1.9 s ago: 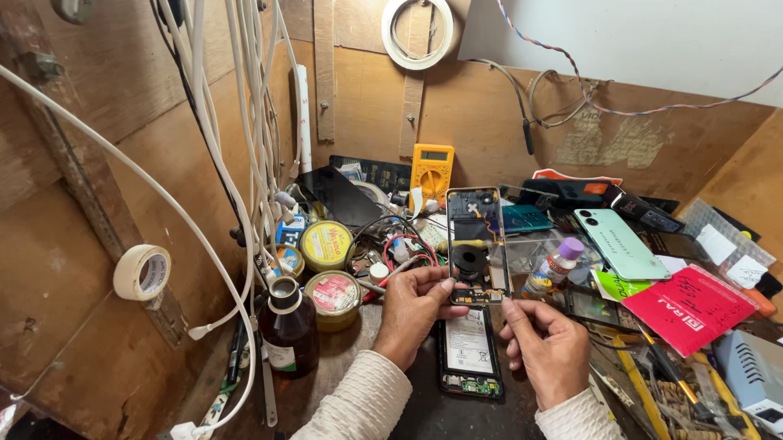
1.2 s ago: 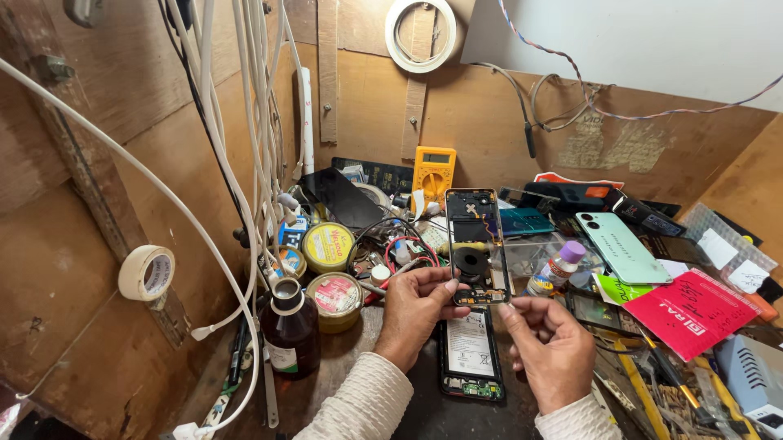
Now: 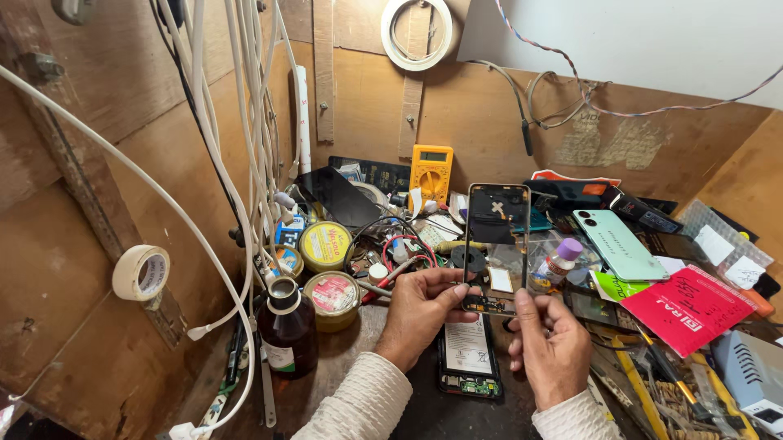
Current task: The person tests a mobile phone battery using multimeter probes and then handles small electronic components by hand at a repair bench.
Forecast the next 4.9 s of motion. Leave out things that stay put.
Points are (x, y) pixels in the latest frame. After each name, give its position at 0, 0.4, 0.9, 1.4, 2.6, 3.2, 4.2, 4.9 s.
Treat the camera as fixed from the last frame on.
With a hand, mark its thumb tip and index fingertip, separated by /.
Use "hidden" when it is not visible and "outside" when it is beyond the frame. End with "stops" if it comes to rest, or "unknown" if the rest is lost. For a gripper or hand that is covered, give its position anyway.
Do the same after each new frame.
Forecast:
black hollow phone frame: (497, 249) (505, 254) (588, 260) (607, 299) stops
red multimeter probe: hidden hidden hidden hidden hidden hidden (501, 279) (508, 305)
black multimeter probe: hidden hidden hidden hidden hidden hidden (407, 261) (414, 314)
left hand: (465, 286)/(471, 276) (469, 272)/(480, 278) (458, 268)/(466, 278) (400, 240)/(405, 230) (398, 285)/(388, 274) (413, 257)/(419, 260) (420, 304)/(426, 262) (424, 326)/(421, 317)
right hand: (521, 296)/(514, 310) (533, 298)/(526, 309) (617, 310)/(610, 316) (642, 325)/(645, 340) (473, 326)/(479, 342) (494, 304)/(486, 310) (503, 265)/(488, 278) (501, 321)/(498, 327)

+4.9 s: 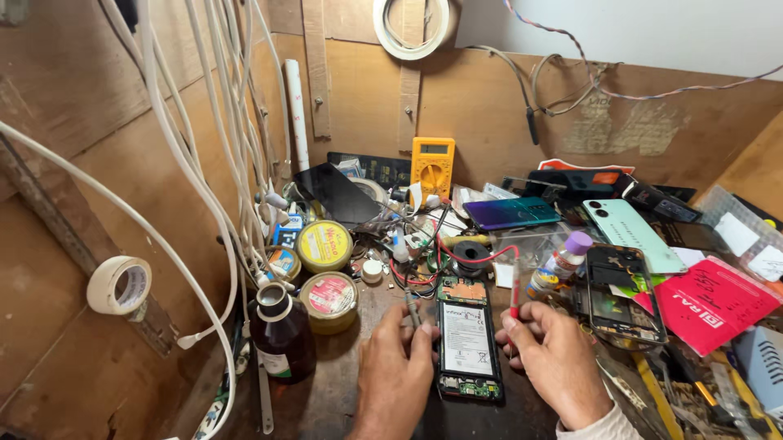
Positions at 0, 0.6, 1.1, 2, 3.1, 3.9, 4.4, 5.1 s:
red multimeter probe: (515, 302) (522, 325) (524, 353) (526, 357) (518, 362) stops
black multimeter probe: (415, 315) (399, 334) (405, 343) (413, 350) (421, 362) stops
left hand: (425, 328)/(422, 317) (399, 328)/(399, 311) (416, 348)/(405, 327) (432, 358)/(419, 343) (441, 374)/(430, 363) stops
right hand: (508, 319)/(505, 325) (510, 343)/(504, 329) (508, 368)/(504, 350) (506, 369)/(503, 357) (496, 379)/(496, 364) (496, 378)/(494, 370) (496, 377)/(493, 369) (499, 374)/(495, 364)

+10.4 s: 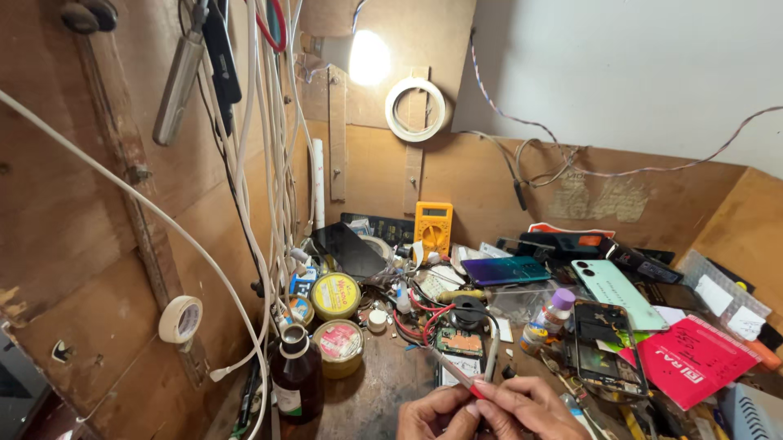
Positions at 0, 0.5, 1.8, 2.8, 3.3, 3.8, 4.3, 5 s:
red multimeter probe: (458, 374) (465, 400) (398, 377) (425, 395) stops
black multimeter probe: (491, 367) (494, 376) (514, 384) stops
left hand: (477, 403)/(483, 384) (474, 404)/(479, 397) (415, 383)/(412, 373) (439, 405)/(433, 392) stops
right hand: (482, 401)/(485, 381) (487, 392)/(482, 382) (502, 403)/(498, 385) (490, 409)/(489, 397) stops

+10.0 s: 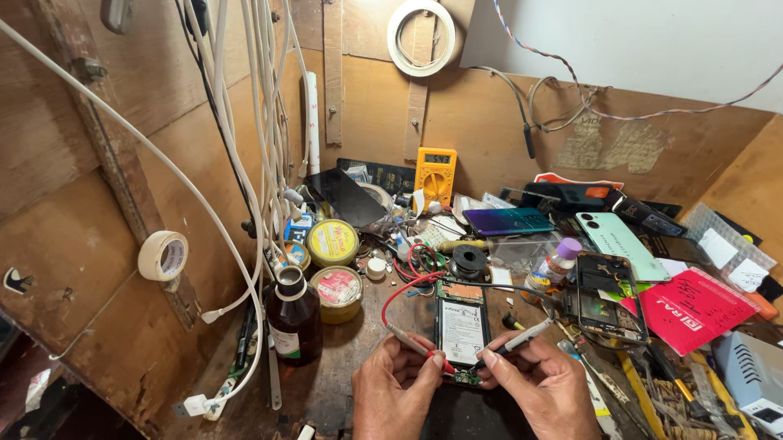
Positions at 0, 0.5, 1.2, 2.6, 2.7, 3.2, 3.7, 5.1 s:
red multimeter probe: (423, 351) (423, 351) (422, 351) (417, 227) (411, 215) (408, 198) (411, 202) hidden
black multimeter probe: (514, 343) (513, 343) (513, 341) (430, 239) (426, 226) (444, 211) hidden hidden
left hand: (437, 358)/(428, 348) (435, 358)/(428, 348) (435, 357)/(428, 347) (444, 251)/(441, 266) (437, 219)/(434, 232) (422, 212)/(419, 211) (418, 210)/(411, 230) (433, 163)/(431, 174)
right hand: (494, 357)/(489, 347) (493, 358)/(489, 348) (491, 357)/(488, 348) (525, 335)/(513, 316) (518, 336)/(506, 322) (509, 340)/(500, 336) (508, 340)/(499, 336) (501, 343)/(495, 340)

